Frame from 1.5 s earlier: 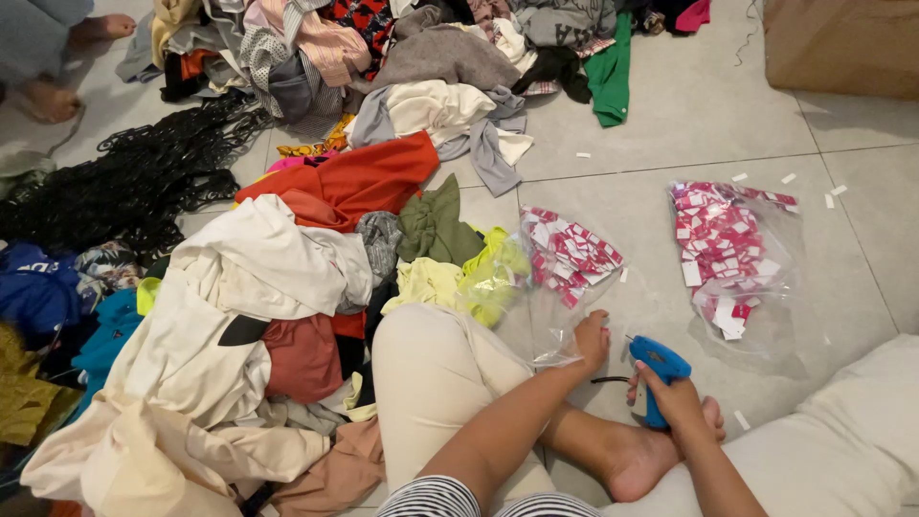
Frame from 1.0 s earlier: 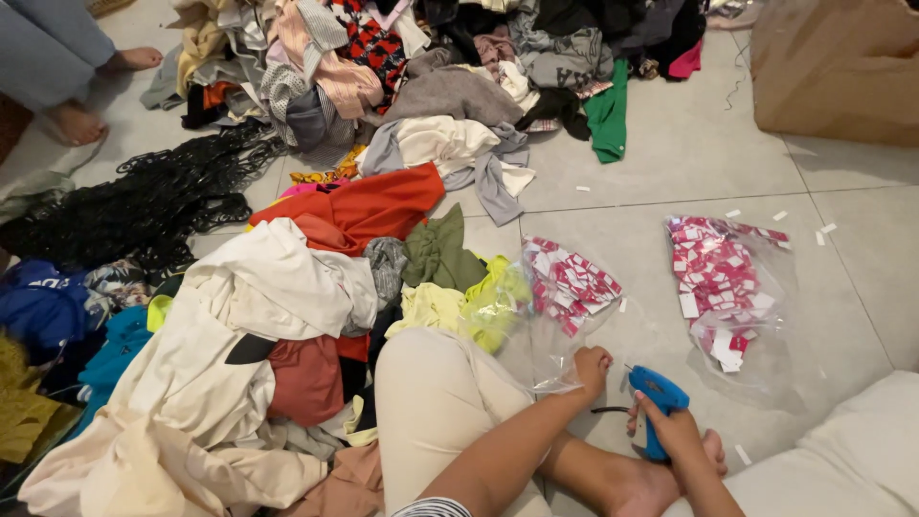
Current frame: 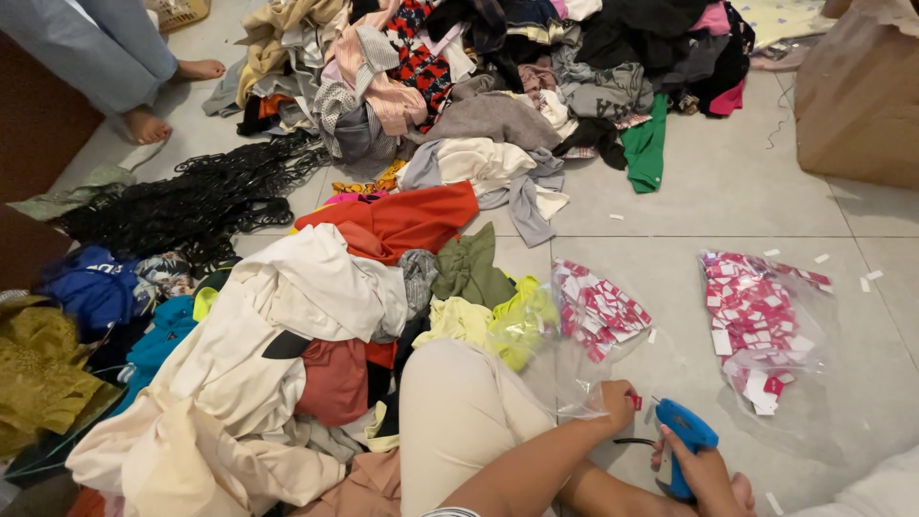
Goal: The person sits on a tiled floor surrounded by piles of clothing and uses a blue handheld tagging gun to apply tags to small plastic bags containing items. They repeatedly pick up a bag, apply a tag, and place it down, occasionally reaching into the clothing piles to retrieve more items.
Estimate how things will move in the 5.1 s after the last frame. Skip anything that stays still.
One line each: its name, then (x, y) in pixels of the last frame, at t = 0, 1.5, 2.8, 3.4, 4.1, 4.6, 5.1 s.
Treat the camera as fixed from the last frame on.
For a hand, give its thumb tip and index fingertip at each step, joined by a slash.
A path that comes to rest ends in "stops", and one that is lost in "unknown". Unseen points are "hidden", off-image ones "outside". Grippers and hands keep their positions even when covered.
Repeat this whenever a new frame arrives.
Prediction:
blue tagging gun: (685, 432) (679, 444) (688, 445) (685, 444) (685, 443) (683, 430) (658, 388)
right hand: (663, 425)/(656, 440) (643, 424)/(657, 452) (680, 425)/(669, 444) (657, 422)/(663, 449) (642, 416)/(660, 446) (665, 418)/(663, 455) (642, 394)/(663, 427)

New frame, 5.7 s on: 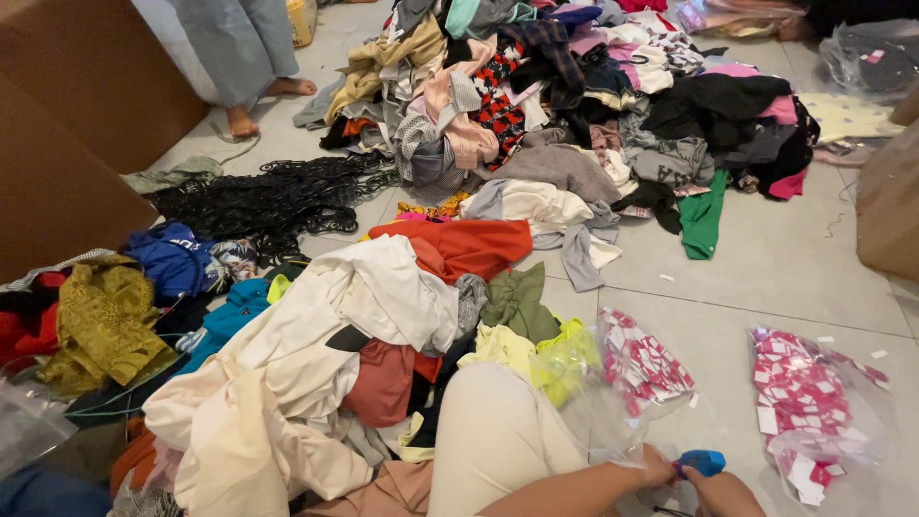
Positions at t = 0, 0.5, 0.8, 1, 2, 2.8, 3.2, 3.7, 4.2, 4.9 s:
blue tagging gun: (701, 464) hidden hidden hidden outside (743, 516) (741, 514) (738, 511) stops
small pink and white tag: (676, 468) (684, 486) (674, 486) (674, 479) outside (696, 515) stops
left hand: (691, 479)/(677, 485) (681, 487)/(673, 494) (684, 496)/(674, 488) (678, 490)/(672, 499) outside (702, 498)/(673, 501) (702, 502)/(667, 500) (707, 504)/(668, 502) (705, 506)/(681, 515) (707, 509)/outside

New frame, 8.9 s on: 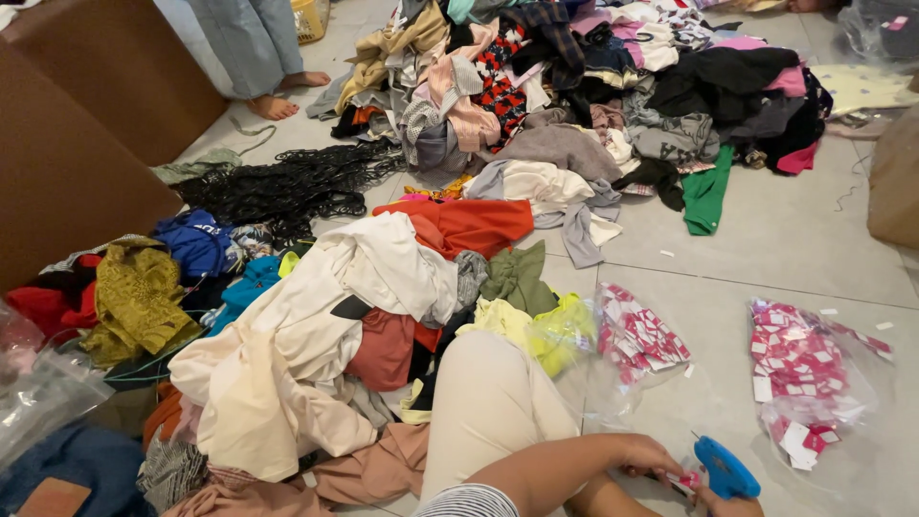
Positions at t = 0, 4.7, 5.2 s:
blue tagging gun: (725, 471) (754, 475) outside
small pink and white tag: (686, 480) (706, 470) (840, 506)
left hand: (693, 475)/(671, 494) (685, 462)/(654, 455) (666, 465)/(676, 463)
right hand: (688, 480)/(711, 489) (711, 477)/(728, 491) (831, 514)/outside

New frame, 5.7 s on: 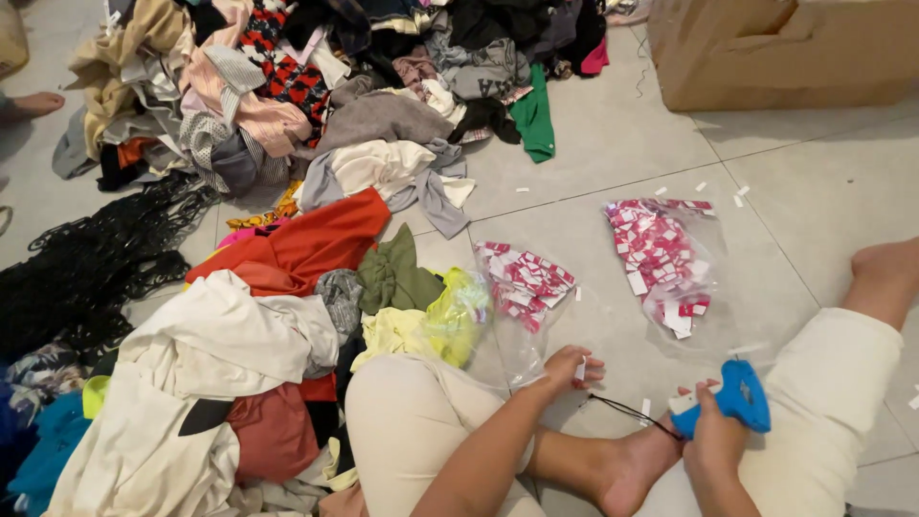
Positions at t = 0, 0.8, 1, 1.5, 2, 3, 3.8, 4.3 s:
blue tagging gun: (734, 401) (641, 381) (641, 379) (645, 365) (644, 366) (636, 375) (626, 379) (625, 384)
small pink and white tag: (580, 371) (583, 361) (581, 357) (588, 356) (595, 356) (587, 354) (580, 352) (580, 366)
right hand: (701, 381)/(703, 382) (613, 383)/(618, 402) (609, 383)/(630, 398) (622, 393)/(615, 372) (616, 371)/(616, 376) (612, 374)/(613, 392) (612, 375)/(605, 392) (613, 374)/(604, 399)

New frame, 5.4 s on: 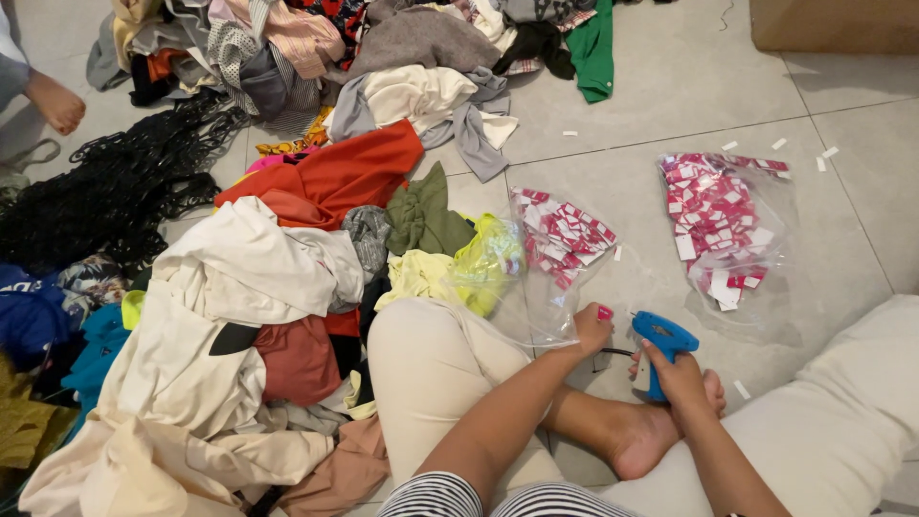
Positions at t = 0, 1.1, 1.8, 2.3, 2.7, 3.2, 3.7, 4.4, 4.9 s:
blue tagging gun: (662, 343) (648, 346) (646, 344) (635, 314) (630, 310) (658, 342) (712, 347) (790, 343) (682, 356)
small pink and white tag: (605, 313) (605, 325) (606, 330) (608, 328) (623, 335) (644, 344) (668, 355) (639, 331) (621, 316)
left hand: (608, 316)/(608, 316) (607, 322)/(600, 322) (607, 324)/(602, 323) (605, 322)/(602, 325) (620, 320)/(614, 322) (643, 323)/(622, 332) (668, 357)/(664, 361) (630, 341)/(628, 341) (619, 307)/(623, 300)
right hand: (616, 339)/(636, 354) (611, 349)/(633, 361) (614, 352)/(638, 365) (619, 342)/(634, 337) (620, 339)/(634, 343) (643, 346)/(666, 351) (679, 346)/(687, 348) (753, 320)/(763, 315) (660, 350)/(654, 358)

